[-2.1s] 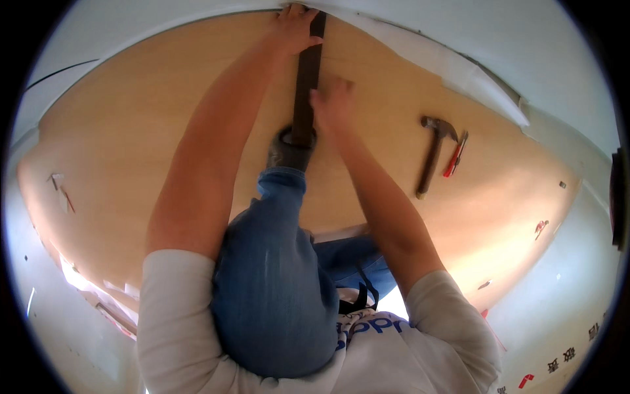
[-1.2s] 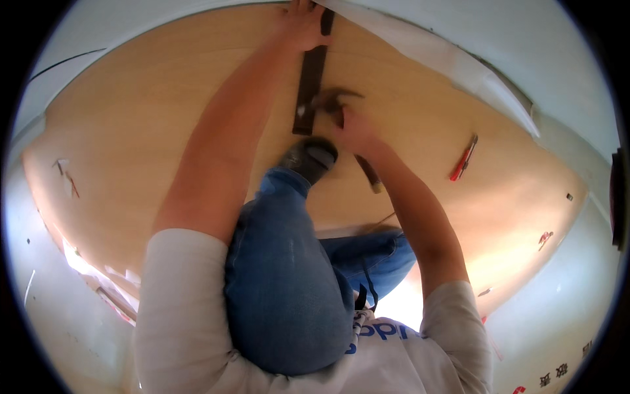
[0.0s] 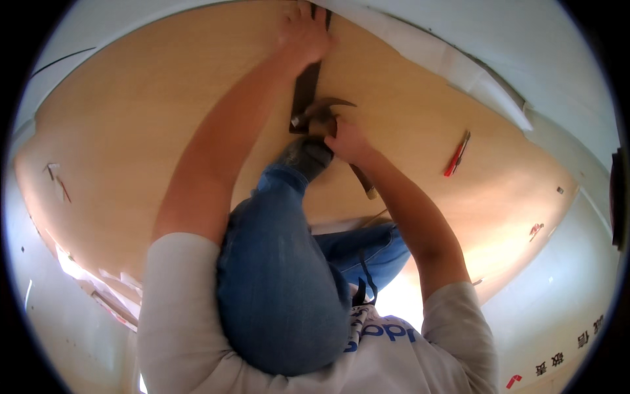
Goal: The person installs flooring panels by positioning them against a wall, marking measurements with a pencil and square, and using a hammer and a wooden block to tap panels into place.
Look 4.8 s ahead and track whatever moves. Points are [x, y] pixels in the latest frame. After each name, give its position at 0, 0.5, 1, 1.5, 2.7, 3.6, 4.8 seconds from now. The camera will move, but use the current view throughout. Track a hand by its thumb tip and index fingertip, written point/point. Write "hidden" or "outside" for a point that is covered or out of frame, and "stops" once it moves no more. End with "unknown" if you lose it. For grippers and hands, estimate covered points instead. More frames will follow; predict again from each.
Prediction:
dark metal pull bar: [308, 77] [259, 69] [258, 68] [239, 71] [171, 77] [360, 94] [403, 90]
claw hammer: [341, 143] [318, 130] [287, 94] [270, 134] [344, 132] [397, 178] [417, 89]
left hand: [335, 35]/[321, 4] [269, 23]/[246, 4] [269, 14]/[248, 8] [259, 18]/[236, 12] [190, 29]/[177, 25] [404, 81]/[390, 63] [400, 35]/[414, 24]
right hand: [329, 136]/[335, 124] [310, 122]/[315, 115] [287, 91]/[294, 82] [268, 126]/[274, 116] [336, 127]/[343, 122] [389, 165]/[391, 164] [394, 90]/[404, 85]

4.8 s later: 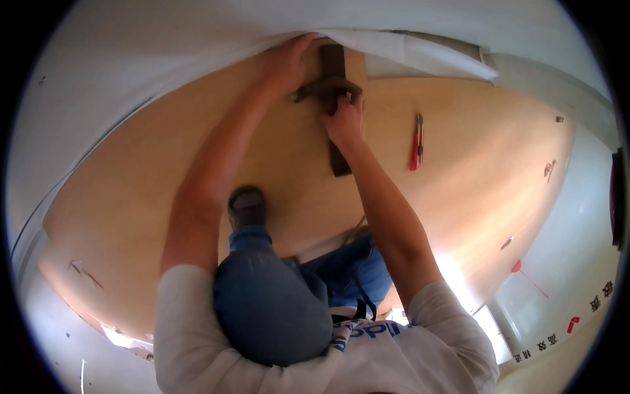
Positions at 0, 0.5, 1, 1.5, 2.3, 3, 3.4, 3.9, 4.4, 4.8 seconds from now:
dark metal pull bar: [336, 106] [333, 109] [337, 106] [340, 109] [335, 114] [337, 134] stops
claw hammer: [338, 108] [343, 97] [375, 136] [394, 100] [385, 168] [393, 162] [404, 159] [134, 148] [95, 146] [54, 181]
left hand: [303, 55]/[313, 36] [326, 56]/[321, 39] [329, 62]/[315, 32] [331, 65]/[314, 33] [324, 73]/[314, 49] [222, 128]/[199, 108] [179, 150]/[153, 144] [136, 157]/[118, 156] [132, 164]/[117, 161] [134, 165]/[121, 159]
right hand: [326, 111]/[336, 100] [324, 102]/[335, 92] [360, 135]/[364, 124] [378, 102]/[382, 94] [373, 161]/[382, 150] [381, 147]/[386, 132] [391, 147]/[398, 138] [124, 141]/[127, 139] [86, 149]/[93, 147] [53, 187]/[61, 182]

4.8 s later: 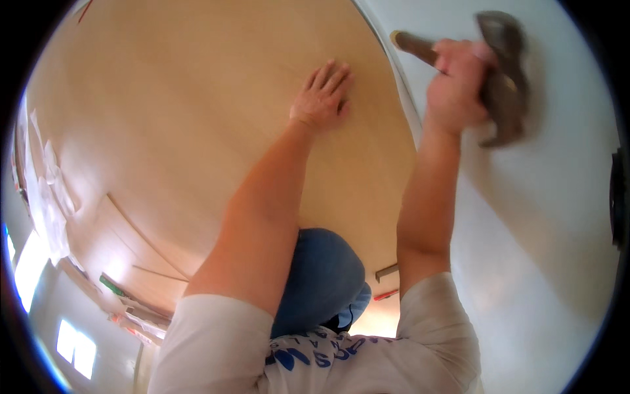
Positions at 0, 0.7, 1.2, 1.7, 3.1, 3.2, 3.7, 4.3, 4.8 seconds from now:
dark metal pull bar: [388, 271] [388, 271] [388, 271] [388, 271] [388, 271] [388, 271] [402, 237] [329, 107] [348, 104]
claw hammer: [465, 65] outside [380, 69] [391, 322] hidden hidden hidden [363, 296] [366, 290]
left hand: [345, 102]/[349, 76] [348, 106]/[356, 82] [345, 110]/[352, 87] [342, 116]/[350, 90] unknown
right hand: [451, 44]/[441, 60] outside [358, 50]/[375, 54] [397, 307]/[405, 309] [397, 257]/[396, 253] [398, 260]/[397, 255] [392, 272]/[391, 265] [284, 147]/[285, 141] [363, 280]/[372, 284]

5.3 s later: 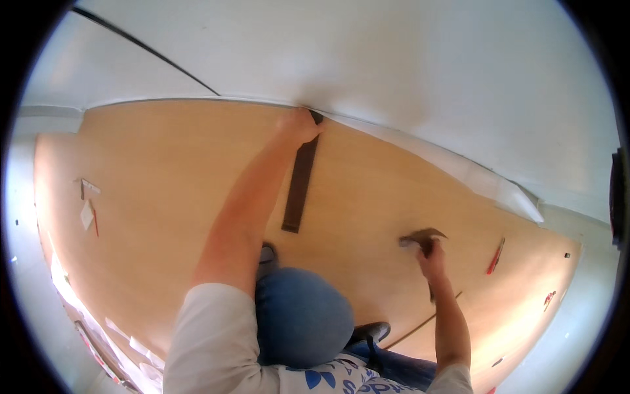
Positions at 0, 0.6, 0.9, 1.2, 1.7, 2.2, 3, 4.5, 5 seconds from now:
dark metal pull bar: [301, 175] [307, 174] [317, 180] [352, 190] [383, 131] [260, 142] [240, 103] [195, 122] [225, 191]
claw hammer: [428, 258] [330, 222] [347, 238] [391, 214] [341, 240] [339, 233] [219, 208] [259, 201] [350, 220]
left hand: [326, 125]/[302, 116] [329, 126]/[309, 116] [346, 133]/[324, 123] [375, 143]/[358, 131] [378, 139]/[368, 137] [267, 109]/[251, 106] [243, 112]/[234, 113] [200, 111]/[193, 108] [226, 146]/[215, 136]
right hand: [420, 249]/[426, 241] [324, 227]/[328, 215] [338, 236]/[347, 228] [382, 211]/[391, 205] [346, 244]/[354, 229] [349, 238]/[358, 230] [232, 203]/[243, 196] [274, 204]/[284, 202] [354, 220]/[363, 220]

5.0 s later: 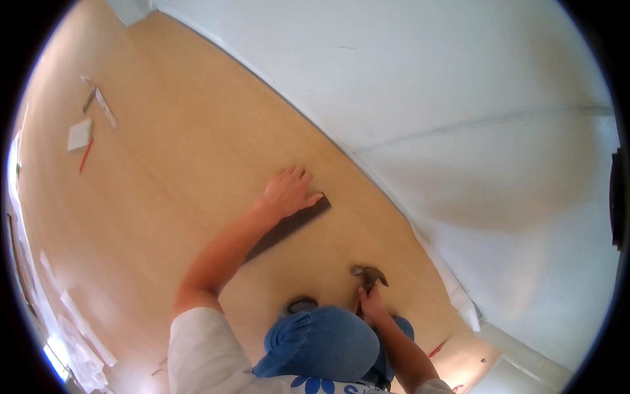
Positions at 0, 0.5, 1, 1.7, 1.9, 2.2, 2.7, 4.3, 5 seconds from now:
dark metal pull bar: [285, 228] [306, 264] stops
claw hammer: [366, 291] [372, 226] [377, 261] [381, 308] stops
left hand: [317, 193]/[306, 172] [329, 174]/[318, 141] [303, 171]/[282, 143] [331, 204]/[326, 175] [334, 245]/[339, 223] [267, 258]/[278, 235] [264, 251]/[267, 230] [230, 358]/[212, 348] [257, 388]/[236, 382]
right hand: [362, 288]/[367, 291] [361, 227]/[369, 224] [368, 257]/[376, 251] [379, 303]/[393, 299] [398, 300]/[412, 297] [412, 280]/[423, 281] [419, 285]/[432, 286] [387, 363]/[386, 362] [382, 346]/[384, 342]

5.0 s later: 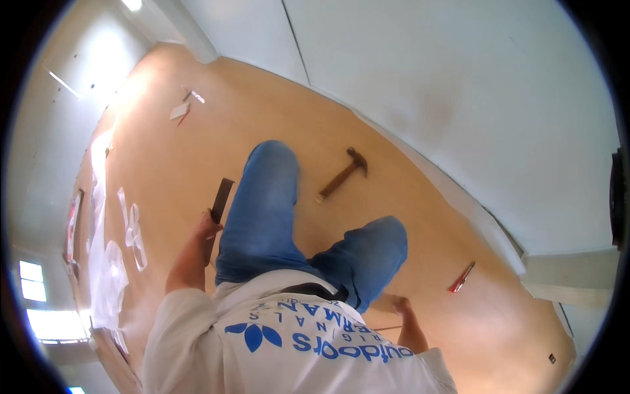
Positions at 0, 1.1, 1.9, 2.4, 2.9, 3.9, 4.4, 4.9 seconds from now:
white foam underlay sheet: [474, 217] [458, 187] [466, 195] [467, 176] [513, 238] stops
narrow white foam strip: hidden [408, 156] [449, 212] [377, 155] [483, 263] [313, 354] hidden hidden
left hand: [224, 223]/[212, 210] [307, 144]/[296, 132] [309, 154]/[295, 137] [296, 150]/[291, 139] [280, 195]/[277, 196] [344, 182]/[344, 180] [415, 189]/[414, 183] [459, 212]/[467, 204]
right hand: [397, 300]/[401, 298] [405, 160]/[409, 159] [466, 210]/[468, 213] [410, 175]/[423, 165] [508, 275]/[506, 277] [252, 382]/[251, 383] [400, 372]/[399, 374] [484, 231]/[486, 232]

